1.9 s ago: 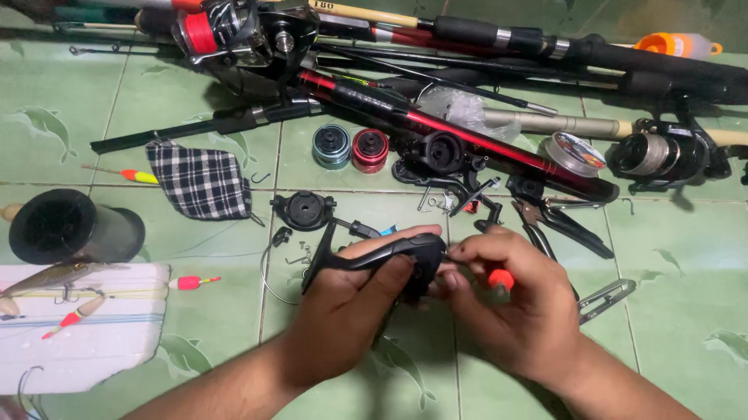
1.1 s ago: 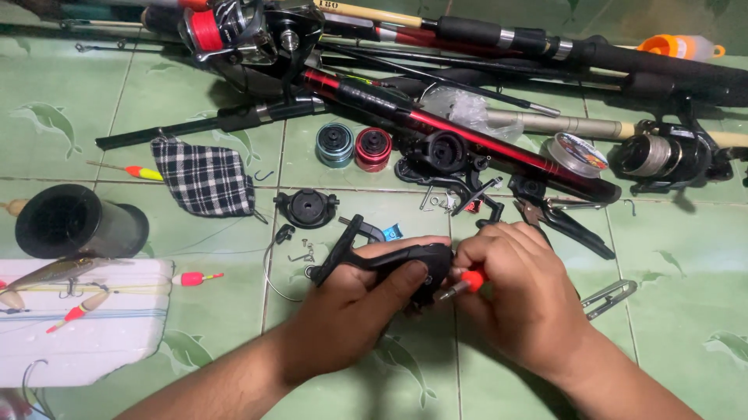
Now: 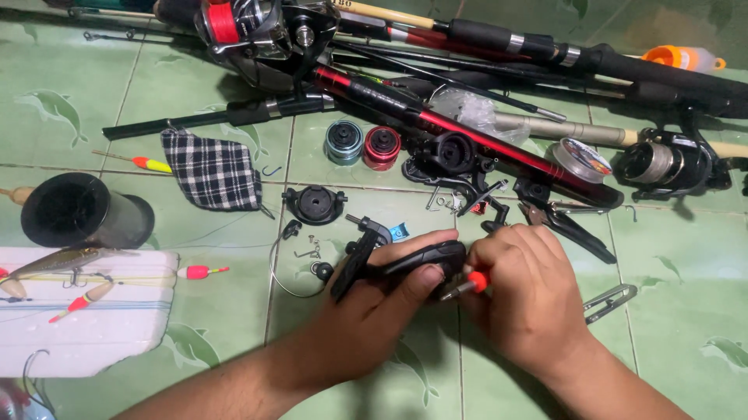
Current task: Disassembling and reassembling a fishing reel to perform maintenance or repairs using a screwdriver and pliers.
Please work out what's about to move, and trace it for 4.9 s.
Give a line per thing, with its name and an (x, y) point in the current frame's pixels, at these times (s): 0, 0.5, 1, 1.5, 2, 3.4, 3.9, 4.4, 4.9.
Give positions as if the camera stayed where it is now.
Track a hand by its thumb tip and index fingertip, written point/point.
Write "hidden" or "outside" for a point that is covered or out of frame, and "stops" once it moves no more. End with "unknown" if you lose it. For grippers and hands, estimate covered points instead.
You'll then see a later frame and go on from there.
black fishing reel body: (432, 260) (419, 243) (352, 191) (349, 192) (369, 200) (375, 245) (380, 229) (369, 225) (370, 221)
orange-handled screwdriver: (476, 282) (479, 299) (406, 286) (393, 308) (445, 270) (428, 275) (453, 276) (463, 273) (465, 266)
left hand: (427, 277)/(448, 239) (416, 257)/(437, 219) (344, 195)/(371, 171) (343, 194)/(367, 166) (354, 199)/(390, 183) (385, 258)/(407, 213) (362, 216)/(396, 193) (314, 203)/(391, 187) (324, 199)/(389, 185)
right hand: (459, 274)/(474, 257) (463, 279)/(473, 274) (405, 292)/(399, 278) (393, 313)/(388, 297) (438, 279)/(440, 258) (441, 279)/(413, 298) (440, 310)/(453, 250) (488, 293)/(485, 245) (472, 275)/(485, 248)

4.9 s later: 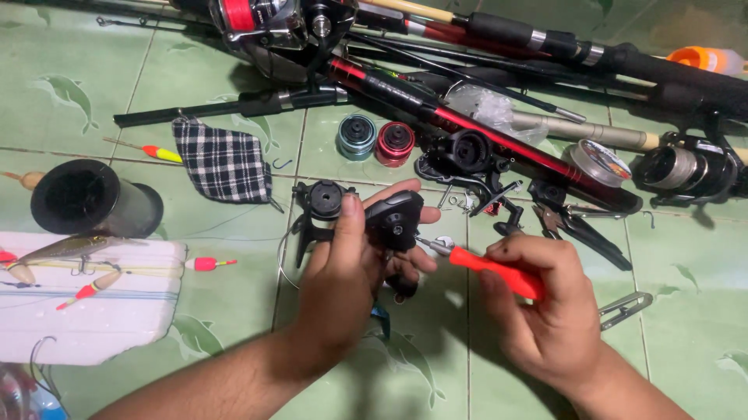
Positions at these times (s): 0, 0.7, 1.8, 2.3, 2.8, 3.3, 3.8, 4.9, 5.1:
black fishing reel body: (392, 219) (384, 214) (443, 243) (452, 254) (453, 249) (455, 249) (431, 231) (407, 206) (409, 204)
orange-handled screwdriver: (485, 268) (482, 263) (502, 254) (507, 260) (497, 252) (485, 249) (511, 249) (498, 266) (498, 261)
left hand: (347, 196)/(410, 184) (336, 191)/(406, 179) (435, 259)/(460, 212) (454, 272)/(478, 220) (448, 268)/(472, 210) (450, 274)/(460, 199) (414, 238)/(430, 198) (380, 209)/(415, 183) (384, 209)/(415, 179)
right hand: (491, 277)/(506, 250) (470, 277)/(472, 241) (463, 270)/(459, 256) (468, 270)/(463, 270) (471, 267)/(462, 260) (469, 263)/(448, 258) (510, 275)/(482, 238) (479, 269)/(487, 253) (484, 264)/(488, 249)

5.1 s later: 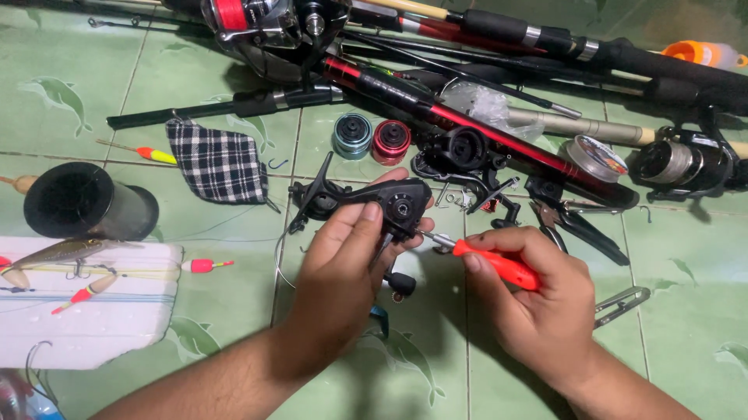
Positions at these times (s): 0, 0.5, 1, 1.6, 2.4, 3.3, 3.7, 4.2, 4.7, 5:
black fishing reel body: (399, 204) (395, 203) (395, 202) (386, 235) (383, 194) (407, 199) (430, 235) (432, 239) (436, 245) (437, 248)
orange-handled screwdriver: (487, 260) (475, 252) (469, 246) (472, 247) (446, 262) (445, 273) (456, 298) stops
left hand: (373, 209)/(405, 178) (371, 209)/(400, 184) (371, 209)/(400, 184) (393, 254)/(407, 247) (363, 189)/(396, 165) (390, 214)/(407, 163) (415, 253)/(437, 209) (419, 259)/(442, 210) (424, 262)/(445, 216) (431, 268)/(445, 218)
right hand: (474, 263)/(479, 248) (492, 251)/(487, 227) (467, 264)/(473, 242) (474, 257)/(482, 244) (451, 273)/(449, 259) (448, 291)/(473, 290) (451, 269)/(460, 255) (452, 269)/(455, 259) (457, 272)/(462, 263) (459, 275)/(468, 265)

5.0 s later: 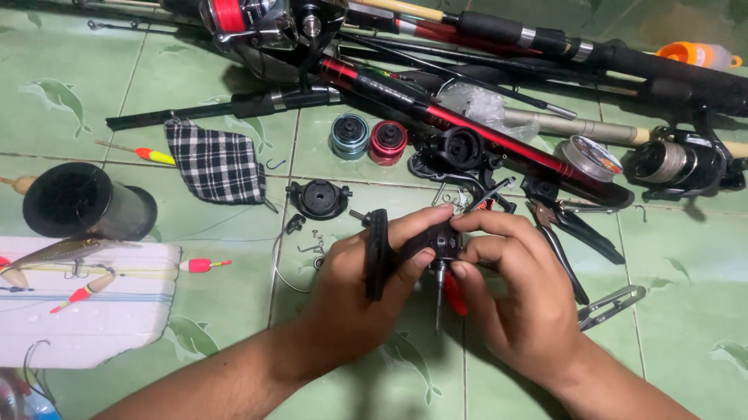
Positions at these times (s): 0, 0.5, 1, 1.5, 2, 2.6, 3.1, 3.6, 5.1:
black fishing reel body: (435, 241) (433, 238) (430, 235) (431, 234) (432, 231) (437, 251) (441, 247) (436, 233) (400, 206)
left hand: (428, 261)/(442, 212) (416, 256)/(440, 206) (410, 250)/(435, 202) (410, 249)/(435, 205) (408, 246)/(436, 205) (408, 255)/(447, 216) (416, 263)/(450, 209) (407, 250)/(437, 198) (387, 224)/(412, 172)
right hand: (457, 269)/(465, 259) (455, 265)/(457, 258) (452, 262)/(454, 254) (455, 262)/(457, 255) (446, 264)/(459, 251) (443, 287)/(461, 216) (453, 277)/(462, 217) (450, 268)/(465, 251) (455, 302)/(457, 279)

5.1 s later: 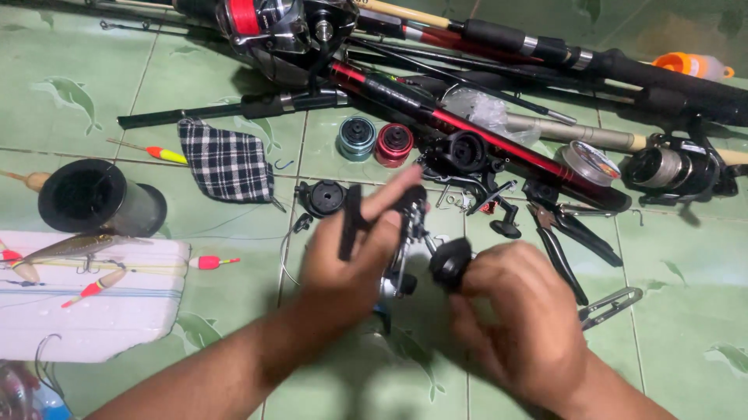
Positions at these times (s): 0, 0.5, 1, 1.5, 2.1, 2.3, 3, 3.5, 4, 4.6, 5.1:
black fishing reel body: (406, 208) (414, 220) (394, 202) (388, 195) (387, 195) (387, 195) (383, 195) (388, 218) (402, 246) stops
black reel side cover: (450, 262) (451, 236) (444, 217) (440, 233) (424, 243) (414, 246) stops
metal drive gear with shaft: hidden (395, 277) (425, 401) (425, 401) (425, 401) (425, 401) (422, 394) (452, 270) (456, 254) (450, 247) (450, 249)
left hand: (392, 225)/(417, 175) (381, 215)/(423, 177) (354, 200)/(395, 161) (347, 191)/(385, 155) (346, 194)/(385, 157) (346, 192)/(384, 156) (342, 193)/(380, 156) (372, 205)/(400, 176) (432, 259)/(446, 243) stops
right hand: (457, 303)/(460, 280) (456, 275)/(465, 265) (472, 242)/(466, 234) (471, 252)/(467, 244) (455, 250)/(448, 255) (459, 238)/(444, 230) (441, 410)/(423, 389) (470, 288)/(447, 255) (463, 274)/(455, 234) (448, 287)/(457, 229) (451, 279)/(453, 235)

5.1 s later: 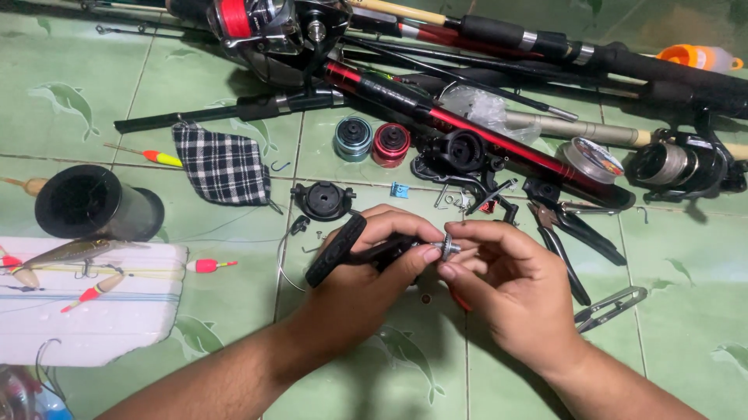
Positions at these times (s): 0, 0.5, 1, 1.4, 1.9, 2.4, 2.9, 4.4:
black fishing reel body: (395, 250) (370, 233) (379, 263) (346, 209) (354, 206) (356, 207) (383, 234) (416, 247)
metal drive gear with shaft: (446, 247) (423, 233) (386, 249) (359, 260) (359, 260) (359, 260) hidden hidden
left hand: (429, 254)/(437, 243) (409, 243)/(413, 231) (381, 275)/(400, 261) (385, 211)/(395, 201) (344, 169)/(383, 172) (337, 164)/(380, 175) (352, 190)/(413, 194) (419, 256)/(440, 210)
right hand: (449, 277)/(450, 233) (457, 262)/(460, 232) (424, 282)/(423, 255) (418, 281)/(415, 254) (404, 290)/(402, 261) (418, 270)/(414, 260) (433, 278)/(451, 275) (444, 261)/(451, 244)

